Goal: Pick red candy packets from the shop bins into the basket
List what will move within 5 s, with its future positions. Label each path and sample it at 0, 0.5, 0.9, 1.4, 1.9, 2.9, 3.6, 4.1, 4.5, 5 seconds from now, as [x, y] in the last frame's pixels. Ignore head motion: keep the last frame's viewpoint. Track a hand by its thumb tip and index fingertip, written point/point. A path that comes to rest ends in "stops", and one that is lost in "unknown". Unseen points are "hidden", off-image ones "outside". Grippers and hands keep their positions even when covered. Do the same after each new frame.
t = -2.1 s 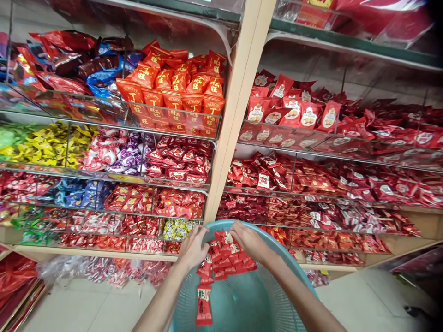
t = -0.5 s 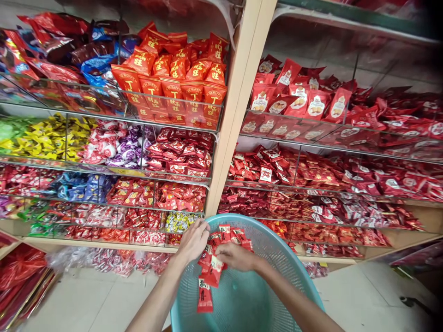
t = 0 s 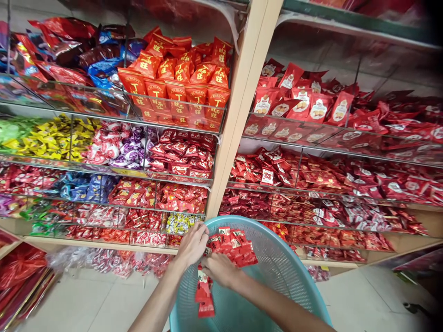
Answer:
teal plastic basket: [248, 286] [248, 278] [248, 275] [248, 275] [244, 285] [245, 291] [246, 291] [245, 290] [244, 283] [246, 280]
red candy packet: hidden hidden hidden [250, 172] [230, 227] [230, 300] [224, 294] [218, 295] stops
right hand: [204, 270]/[205, 271] [242, 189]/[241, 192] [247, 183]/[249, 183] [252, 171]/[252, 176] [240, 219]/[239, 225] [234, 312]/[224, 304] [230, 287]/[240, 295] [215, 291]/[223, 291] [224, 282]/[231, 281] [249, 176]/[253, 173]

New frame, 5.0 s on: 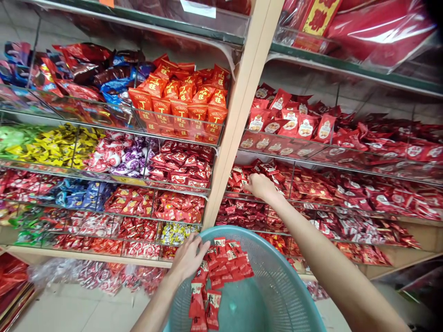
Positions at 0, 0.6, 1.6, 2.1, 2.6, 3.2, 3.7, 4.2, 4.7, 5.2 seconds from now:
teal plastic basket: [242, 293] [242, 293] [244, 302] [243, 301] [243, 301] [241, 296] [243, 290] [243, 292] [244, 297] [245, 299]
red candy packet: hidden [243, 187] [215, 289] [212, 296] [210, 294] [212, 291] stops
red candy packet: hidden hidden hidden hidden hidden hidden hidden [243, 179] [242, 210] [205, 281]
right hand: [245, 186]/[250, 184] [242, 187]/[247, 187] [218, 304]/[219, 296] [218, 289]/[228, 304] [214, 286]/[217, 298] [221, 286]/[228, 294] [239, 181]/[244, 183] [245, 177]/[246, 174] [251, 216]/[257, 219] [214, 292]/[206, 289]

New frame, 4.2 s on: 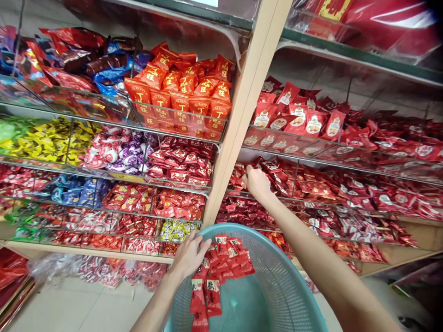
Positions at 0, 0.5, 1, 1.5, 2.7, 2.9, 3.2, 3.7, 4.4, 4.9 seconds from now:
red candy packet: [244, 177] [244, 210] [205, 279] [214, 269] [214, 269] [214, 269] [214, 269] [214, 269] hidden hidden
red candy packet: hidden hidden hidden hidden [244, 169] [246, 189] [230, 246] [227, 265] hidden hidden
right hand: [247, 175]/[248, 172] [254, 216]/[260, 219] [214, 291]/[205, 288] [218, 254]/[216, 254] [254, 172]/[255, 175] [259, 195]/[260, 196] [245, 245]/[239, 245] [237, 264]/[233, 268] unknown

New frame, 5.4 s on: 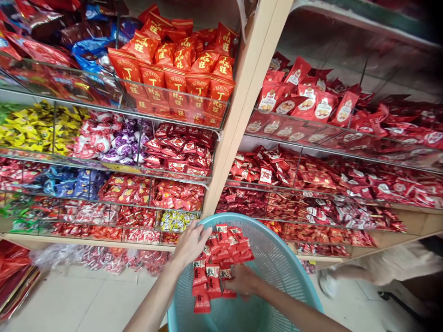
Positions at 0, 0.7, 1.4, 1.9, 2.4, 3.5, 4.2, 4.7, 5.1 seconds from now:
teal plastic basket: [244, 283] [245, 279] [246, 274] [246, 281] [245, 282] [245, 283] [245, 282] [245, 280] [247, 276]
red candy packet: hidden hidden [236, 164] [241, 163] [234, 257] [226, 275] [224, 275] [227, 277] [227, 277]

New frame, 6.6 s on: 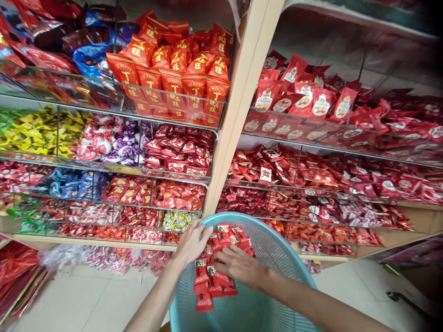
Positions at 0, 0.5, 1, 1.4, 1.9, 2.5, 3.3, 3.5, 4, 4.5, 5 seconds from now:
red candy packet: [219, 268] [209, 254] [213, 253] [214, 254] [214, 254] [214, 254] hidden hidden hidden hidden hidden
red candy packet: hidden hidden hidden hidden hidden [234, 173] [221, 269] [216, 273] [216, 267] stops
left hand: [211, 229]/[209, 235] [208, 226]/[209, 230] [207, 226]/[208, 231] [207, 227]/[207, 228] [207, 227]/[207, 226] [206, 226]/[208, 229] stops
right hand: [222, 267]/[219, 266] [209, 248]/[206, 245] [216, 244]/[210, 241] [238, 199]/[228, 194] [242, 178]/[231, 177] [239, 181]/[232, 177] [227, 266]/[220, 264] [218, 269]/[217, 268] [218, 235]/[219, 239] [215, 238]/[213, 243] [220, 225]/[220, 230]

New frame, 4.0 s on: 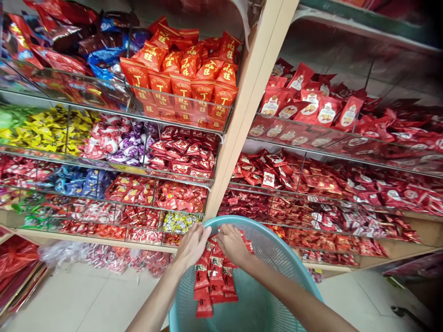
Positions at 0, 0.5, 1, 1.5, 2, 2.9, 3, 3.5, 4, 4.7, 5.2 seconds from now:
teal plastic basket: [246, 286] [246, 286] [246, 287] [246, 286] [246, 284] [247, 273] [247, 272] [248, 278] [248, 278] [246, 279] [247, 285]
red candy packet: hidden hidden hidden hidden hidden hidden hidden hidden [253, 174] [246, 191] [218, 242]
right hand: [219, 238]/[219, 242] [216, 242]/[214, 247] [221, 229]/[221, 234] [216, 233]/[212, 235] [212, 244]/[204, 238] [256, 173]/[254, 173] [255, 174]/[256, 174] [251, 171]/[251, 171] [252, 171]/[253, 171] [261, 186]/[261, 191] [224, 241]/[226, 242]

